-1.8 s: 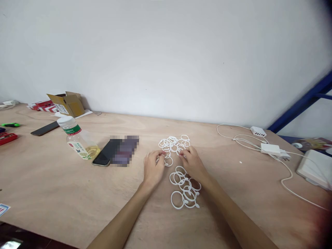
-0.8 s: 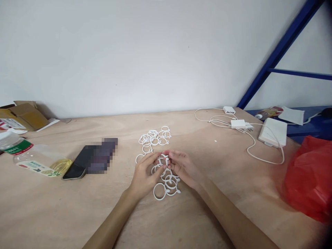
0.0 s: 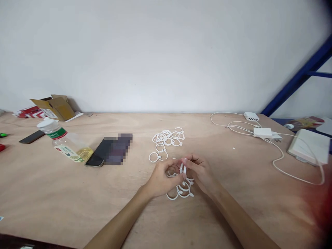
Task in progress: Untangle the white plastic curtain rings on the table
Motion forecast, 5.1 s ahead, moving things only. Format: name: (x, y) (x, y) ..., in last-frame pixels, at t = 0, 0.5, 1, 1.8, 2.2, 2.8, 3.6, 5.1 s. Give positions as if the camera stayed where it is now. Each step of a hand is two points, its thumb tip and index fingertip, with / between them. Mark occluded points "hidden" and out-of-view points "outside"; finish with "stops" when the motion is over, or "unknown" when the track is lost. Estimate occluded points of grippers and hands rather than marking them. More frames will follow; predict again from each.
white plastic curtain ring: (183, 169) (181, 171) (175, 164) (176, 164) (176, 164) hidden hidden hidden
white plastic curtain ring: (154, 157) (154, 157) (154, 157) (154, 158) (158, 186) stops
white plastic curtain ring: (163, 156) (163, 156) (163, 156) (163, 156) (163, 156) (178, 165) (180, 167) hidden
white plastic curtain ring: (160, 147) (160, 147) (160, 147) (160, 147) (160, 147) (160, 147) (160, 147) (180, 164)
left hand: (185, 174)/(186, 168) (182, 174)/(183, 173) (156, 148)/(154, 142) (156, 163)/(158, 152) (167, 166)/(161, 169) (178, 160)/(173, 166) (188, 171)/(185, 162) (183, 170)/(181, 160)
right hand: (182, 158)/(184, 165) (181, 161)/(182, 167) (180, 158)/(183, 168) (180, 159)/(182, 167) (180, 157)/(183, 167) (181, 157)/(175, 157) (182, 157)/(179, 161) (180, 156)/(178, 161)

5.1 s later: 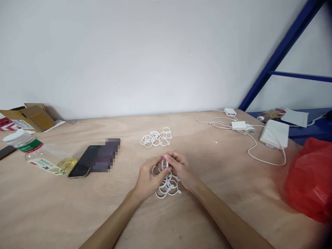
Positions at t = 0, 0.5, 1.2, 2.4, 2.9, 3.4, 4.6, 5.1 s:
white plastic curtain ring: (165, 163) (157, 163) (150, 161) (150, 161) hidden hidden hidden hidden
white plastic curtain ring: (163, 142) (163, 142) (167, 141) (162, 171) (163, 163) hidden hidden hidden
white plastic curtain ring: hidden hidden hidden (155, 142) (155, 142) (159, 143) (160, 155) (159, 157)
left hand: (169, 168)/(167, 159) (161, 167)/(162, 155) (149, 153)/(152, 150) (170, 174)/(153, 177) (159, 162)/(154, 156) (156, 159)/(152, 156) (160, 162)/(164, 165) (161, 163)/(154, 158)
right hand: (165, 155)/(163, 160) (171, 150)/(169, 151) (167, 145)/(165, 144) (162, 159)/(162, 164) (166, 148)/(163, 147) (161, 148)/(158, 148) (161, 152)/(159, 151) (163, 151)/(160, 149)

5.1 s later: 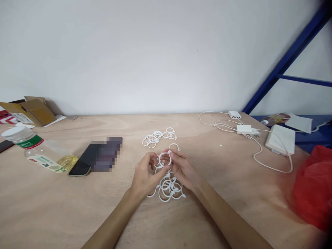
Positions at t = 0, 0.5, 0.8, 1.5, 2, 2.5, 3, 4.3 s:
white plastic curtain ring: (165, 159) (165, 167) (165, 171) (163, 166) hidden hidden hidden hidden
white plastic curtain ring: (174, 148) (174, 148) (174, 148) (174, 147) (166, 151) (165, 159) (166, 166) hidden
left hand: (166, 165)/(158, 159) (168, 170)/(157, 178) (170, 173)/(157, 183) (166, 170)/(156, 175) (163, 162)/(160, 150) (167, 164)/(164, 156) (171, 169)/(169, 168) (157, 160)/(159, 153)
right hand: (169, 153)/(166, 151) (166, 157)/(163, 158) (164, 159)/(163, 163) (173, 149)/(170, 149) (170, 152)/(166, 153) (168, 156)/(165, 152) (166, 157)/(166, 162) (156, 141)/(157, 142)

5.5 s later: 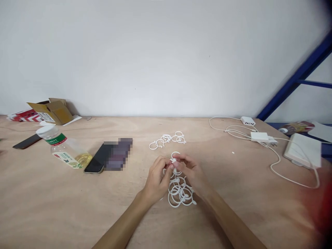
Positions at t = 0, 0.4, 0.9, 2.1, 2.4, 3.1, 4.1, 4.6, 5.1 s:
white plastic curtain ring: (172, 163) (176, 167) (175, 170) (162, 162) (164, 161) hidden hidden hidden hidden
white plastic curtain ring: (176, 156) (176, 156) (176, 156) (176, 156) (176, 156) (182, 150) (174, 169) (175, 172) (169, 166)
left hand: (172, 165)/(174, 169) (179, 171)/(172, 157) (178, 172)/(178, 174) (168, 160)/(166, 168) (164, 157)/(166, 165) (164, 166)/(171, 162) (177, 172)/(175, 163) (175, 174)/(178, 166) (169, 168)/(170, 157)
right hand: (175, 162)/(174, 158) (178, 158)/(175, 160) (176, 160)/(176, 167) (184, 155)/(182, 157) (180, 161)/(182, 159) (190, 151)/(189, 151) (179, 161)/(174, 162) (179, 163)/(177, 165) (179, 156)/(177, 153)

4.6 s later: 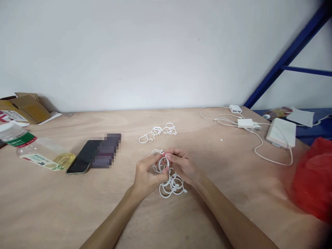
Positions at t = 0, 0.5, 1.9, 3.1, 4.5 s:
white plastic curtain ring: (164, 164) (159, 158) hidden hidden hidden
white plastic curtain ring: hidden hidden (170, 141) (164, 157) hidden
white plastic curtain ring: hidden hidden (158, 144) (158, 144) (160, 151)
left hand: (165, 166)/(167, 158) (159, 160)/(160, 149) (156, 154)/(158, 148) (164, 160)/(166, 154) (163, 156)/(161, 148)
right hand: (167, 155)/(166, 157) (168, 147)/(166, 145) (176, 145)/(175, 148) (164, 153)/(165, 155) (168, 145)/(165, 147)

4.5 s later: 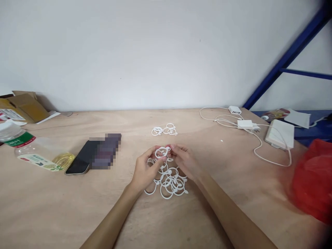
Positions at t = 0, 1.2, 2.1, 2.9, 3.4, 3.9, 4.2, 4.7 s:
white plastic curtain ring: hidden hidden (168, 126) (164, 152) (161, 156) (166, 153) (166, 156) (168, 160)
left hand: (164, 157)/(162, 148) (162, 157)/(160, 147) (158, 154)/(156, 146) (155, 149)/(155, 148) (128, 142)/(121, 134) (169, 159)/(169, 149) (169, 162)/(168, 157) (172, 164)/(169, 159)
right hand: (170, 146)/(166, 147) (164, 152)/(162, 151) (172, 129)/(173, 128) (169, 156)/(167, 157) (165, 161)/(163, 163) (171, 156)/(173, 152) (168, 152)/(166, 152) (170, 153)/(172, 156)

